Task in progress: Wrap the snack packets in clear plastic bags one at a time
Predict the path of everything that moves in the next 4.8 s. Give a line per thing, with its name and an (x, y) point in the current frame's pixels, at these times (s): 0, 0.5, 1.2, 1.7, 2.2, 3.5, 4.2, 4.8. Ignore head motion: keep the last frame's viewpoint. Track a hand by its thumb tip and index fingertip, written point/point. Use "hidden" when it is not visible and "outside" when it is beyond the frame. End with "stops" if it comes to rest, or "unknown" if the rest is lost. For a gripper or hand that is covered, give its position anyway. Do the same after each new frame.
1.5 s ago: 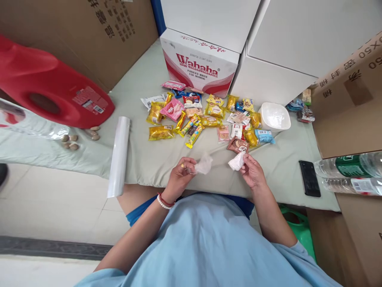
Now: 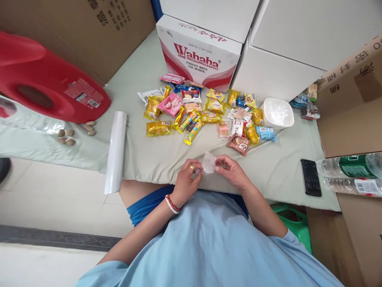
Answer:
clear plastic bag: (208, 163) (209, 165) (203, 168) (203, 176) (194, 173) (206, 163) (206, 159) (204, 159)
left hand: (202, 172)/(203, 171) (213, 169)/(210, 164) (193, 150)/(189, 155) (203, 159)/(200, 161) (185, 157)/(184, 160) (173, 151)/(171, 152) (183, 145)/(181, 149) (183, 137)/(179, 131)
right hand: (215, 167)/(216, 163) (216, 163)/(218, 164) (227, 156)/(229, 159) (206, 162)/(205, 164) (212, 160)/(211, 163) (245, 156)/(244, 160) (210, 171)/(215, 160) (224, 157)/(225, 161)

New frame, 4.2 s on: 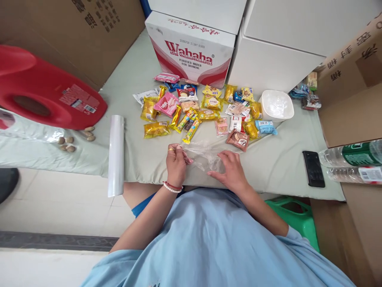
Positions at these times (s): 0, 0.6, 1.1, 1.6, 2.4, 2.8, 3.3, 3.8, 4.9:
clear plastic bag: (206, 157) (204, 157) (208, 156) (213, 160) (218, 160) (216, 158) (214, 158) (207, 164) (207, 164)
pale pink snack packet: (236, 109) (236, 109) (236, 109) (236, 109) (236, 109) (236, 109) (236, 109) (232, 110) (218, 138)
left hand: (182, 144)/(181, 148) (182, 136)/(177, 130) (190, 166)/(201, 166) (179, 169)/(187, 170) (182, 169)/(186, 164) (195, 165)/(203, 166) (196, 161)/(197, 151) (196, 164)/(197, 151) unknown
right hand: (211, 169)/(215, 157) (224, 154)/(225, 157) (224, 153)/(227, 156) (237, 141)/(236, 138) (190, 179)/(185, 171) (183, 179)/(177, 166) (201, 188)/(197, 188) (232, 112)/(237, 105) (225, 142)/(206, 133)

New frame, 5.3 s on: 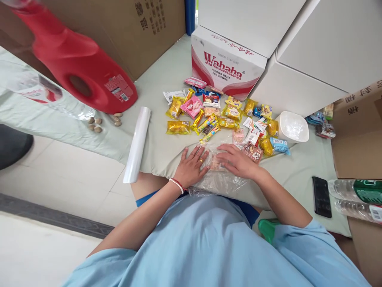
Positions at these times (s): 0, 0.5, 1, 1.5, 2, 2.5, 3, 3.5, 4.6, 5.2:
clear plastic bag: (218, 171) (218, 171) (218, 171) (218, 171) (218, 171) (218, 171) (218, 171) (218, 171) (218, 161) (217, 163)
pale pink snack packet: (217, 162) (217, 170) (218, 169) (218, 169) hidden hidden hidden hidden hidden hidden
orange cracker packet: (211, 111) (211, 111) (216, 133) (221, 160) (221, 165) (218, 168) (219, 164) (220, 167) stops
left hand: (208, 167)/(209, 152) (205, 166)/(209, 154) (205, 166)/(208, 153) (205, 166)/(208, 152) (205, 167)/(208, 152) (205, 167)/(209, 152) (205, 166)/(209, 152) (192, 175)/(202, 169) (192, 159)/(193, 162) (196, 181)/(200, 181)
right hand: (223, 165)/(213, 160) (216, 169)/(213, 163) unknown

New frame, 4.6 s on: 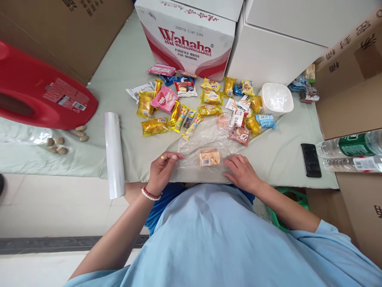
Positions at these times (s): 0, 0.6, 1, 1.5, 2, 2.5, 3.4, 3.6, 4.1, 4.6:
clear plastic bag: (206, 151) (207, 154) (209, 149) (206, 148) (207, 148) (209, 146) (210, 145) (207, 147) (203, 153) (211, 150)
orange cracker packet: (210, 158) (210, 158) (210, 158) (208, 155) (209, 157) (212, 156) (213, 154) (211, 154) (208, 152) (209, 150)
left hand: (177, 156)/(180, 158) (188, 177)/(193, 176) (188, 166)/(190, 168) (184, 153)/(187, 161) (179, 151)/(174, 149) (209, 163)/(217, 155) (209, 162)/(213, 155) (208, 164)/(212, 156) (206, 163)/(211, 156) (201, 163)/(205, 165)
right hand: (224, 173)/(223, 164) (227, 176)/(225, 175) (229, 162)/(226, 164) (219, 161)/(222, 163) (218, 154)/(223, 158) (219, 152)/(224, 155) (222, 127)/(216, 119) (204, 130)/(198, 117) (211, 149)/(209, 151) (210, 164)/(199, 160)

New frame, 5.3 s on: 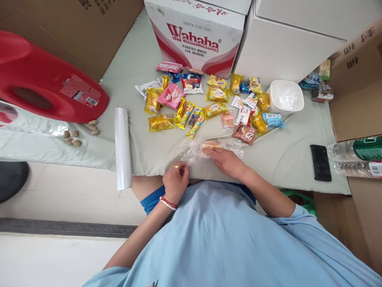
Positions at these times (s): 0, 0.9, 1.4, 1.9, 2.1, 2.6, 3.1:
clear plastic bag: (212, 148) (214, 147) (220, 146) (219, 146) (219, 144) (206, 144) (205, 146)
left hand: (185, 165)/(184, 164) (201, 146)/(197, 144) (207, 154)/(211, 151) (213, 158)/(209, 144) (212, 156)/(209, 143) (212, 158)/(215, 147) (213, 167)/(215, 170)
right hand: (214, 158)/(201, 150) (213, 161)/(200, 161) (212, 163)/(206, 166) unknown

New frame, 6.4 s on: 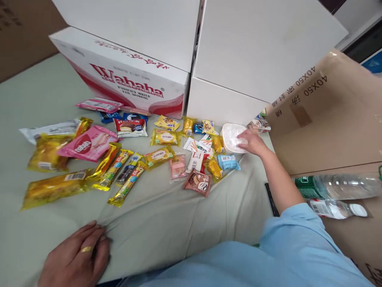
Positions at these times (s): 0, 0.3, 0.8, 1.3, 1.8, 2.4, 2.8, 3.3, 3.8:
clear plastic bag: (236, 140) (243, 141) (189, 213) (161, 230) (152, 246) (144, 226) (146, 239) (145, 257) (162, 244)
right hand: (241, 140)/(239, 137) (250, 140)/(248, 139) (190, 224)/(194, 214) (168, 248)/(177, 238) (162, 239)/(168, 231) (160, 237)/(172, 213) (167, 246)/(177, 220) (171, 230)/(173, 224) (177, 238)/(182, 231)

